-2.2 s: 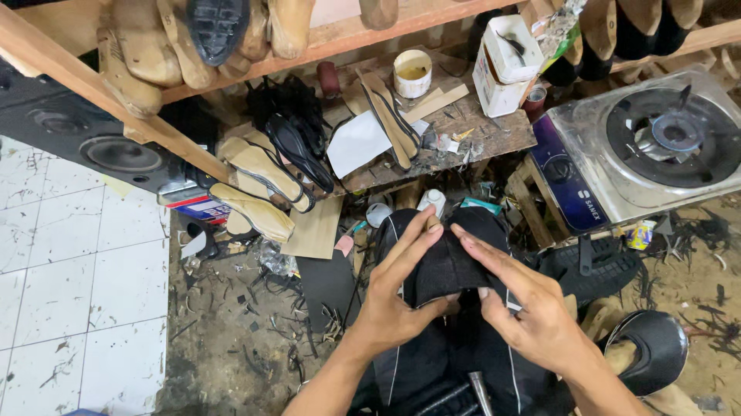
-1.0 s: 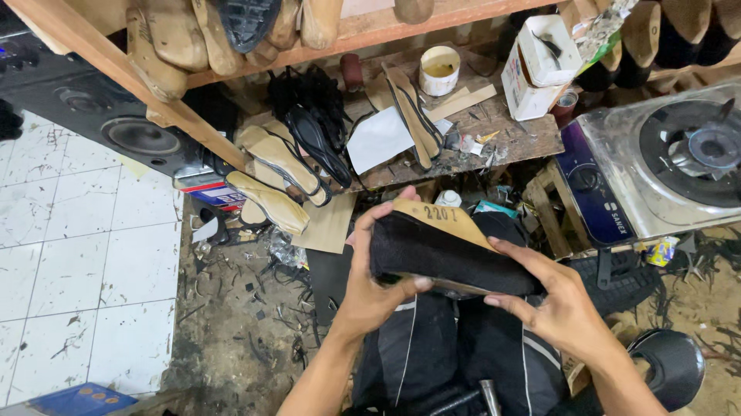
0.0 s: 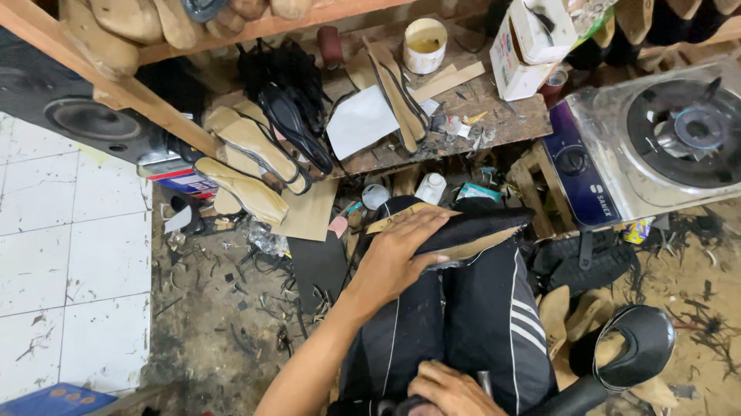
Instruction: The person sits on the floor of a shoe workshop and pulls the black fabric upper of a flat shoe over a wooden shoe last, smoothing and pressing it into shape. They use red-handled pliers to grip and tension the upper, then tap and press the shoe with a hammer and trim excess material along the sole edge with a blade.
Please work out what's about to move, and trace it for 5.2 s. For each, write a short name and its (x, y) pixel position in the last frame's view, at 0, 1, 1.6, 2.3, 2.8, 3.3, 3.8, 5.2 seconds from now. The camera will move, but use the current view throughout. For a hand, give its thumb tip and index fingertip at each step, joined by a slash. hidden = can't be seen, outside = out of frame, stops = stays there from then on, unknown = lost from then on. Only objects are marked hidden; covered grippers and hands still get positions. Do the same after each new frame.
black shoe upper on wooden last: (452, 231) (452, 234) (452, 230) (438, 238) (444, 233) (450, 232) (449, 227) (456, 225)
metal lasting pliers: (411, 407) (485, 269) (492, 262) (441, 292) (441, 286) (469, 268) (474, 255) (459, 317)
left hand: (441, 257)/(445, 215) (438, 261)/(452, 216) (433, 265)/(442, 223) (403, 283)/(416, 252) (421, 266)/(417, 225) (430, 261)/(436, 221) (436, 251)/(440, 203) (477, 230)/(477, 199)
right hand: (422, 404)/(420, 392) (484, 290)/(489, 275) (480, 276)/(495, 277) (439, 313)/(453, 302) (447, 302)/(455, 287) (486, 301)/(485, 282) (493, 283)/(494, 269) (475, 347)/(472, 328)

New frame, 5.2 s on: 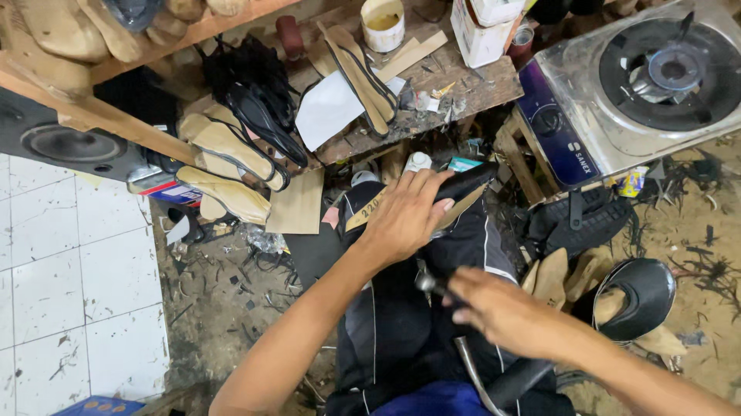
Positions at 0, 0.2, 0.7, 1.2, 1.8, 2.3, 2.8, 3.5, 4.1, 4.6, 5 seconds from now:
black shoe upper on wooden last: (428, 199) (430, 199) (437, 216) (434, 210) (433, 207) (423, 207) (429, 205) (405, 215) (419, 208) (420, 207) (424, 199)
metal lasting pliers: (440, 289) (437, 382) (438, 373) (438, 373) (438, 373) (438, 373) (438, 373) (416, 379) (448, 252) (430, 247) (431, 241)
black-handled cobbler's hammer: (482, 387) (482, 387) (566, 341) (543, 216) (483, 242) (472, 257) (450, 262) (488, 378) stops
left hand: (449, 201)/(447, 171) (455, 205)/(448, 177) (436, 240)/(441, 178) (434, 233)/(441, 186) (410, 242)/(391, 193) (389, 233)/(375, 199) (395, 238)/(379, 199) (450, 219)/(471, 163) (406, 230)/(403, 203) (406, 233)/(409, 210) (417, 212)/(413, 189)
right hand: (461, 316)/(456, 298) (504, 391)/(491, 365) (605, 364)/(598, 326) (508, 241)/(509, 230) (468, 258)/(476, 245) (441, 266)/(449, 255) (453, 286)/(457, 276) (432, 380)/(426, 355) (445, 279)/(446, 270) (426, 261)/(433, 259) (440, 264)/(449, 254)

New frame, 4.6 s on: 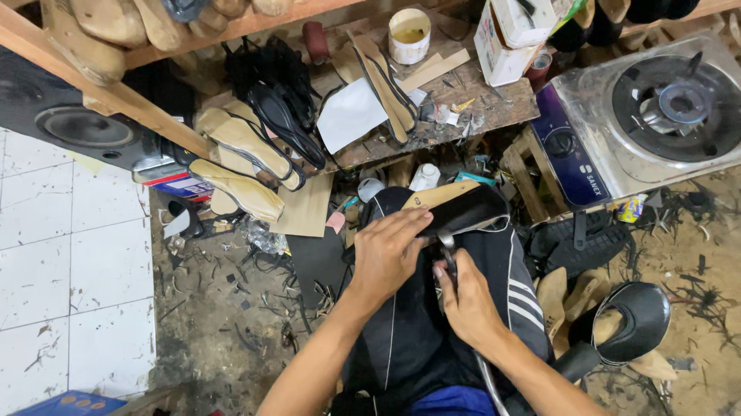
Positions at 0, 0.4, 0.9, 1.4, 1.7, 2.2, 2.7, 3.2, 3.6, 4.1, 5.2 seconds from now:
black shoe upper on wooden last: (440, 217) (442, 210) (448, 215) (449, 210) (450, 228) (442, 225) (442, 228) (443, 224) (447, 220) (443, 219) (470, 235)
metal lasting pliers: (449, 257) (449, 251) (478, 243) (461, 282) (468, 289) (439, 279) (427, 280) (435, 280) (436, 277) (430, 400) (430, 378)
black-handled cobbler's hammer: (496, 391) (496, 391) (496, 391) (496, 391) (496, 391) (496, 391) (496, 391) (496, 391) (496, 391) (496, 391) (482, 348)
left hand: (423, 242)/(429, 219) (436, 222)/(431, 199) (456, 220)/(468, 184) (469, 214)/(474, 180) (417, 273)/(429, 218) (410, 280)/(417, 236) (401, 285)/(414, 239) (409, 262)/(413, 226) (415, 258)/(418, 220) (419, 246)/(410, 210) (432, 282)/(429, 237)
right hand: (441, 271)/(448, 270) (453, 275)/(462, 266) (480, 270)/(485, 260) (465, 307)/(471, 300) (450, 308)/(440, 300) (442, 305)/(446, 290) (450, 315)/(445, 298) (455, 307)/(452, 290) (454, 307)/(455, 289) (483, 414)/(469, 381) (478, 348)/(487, 325)

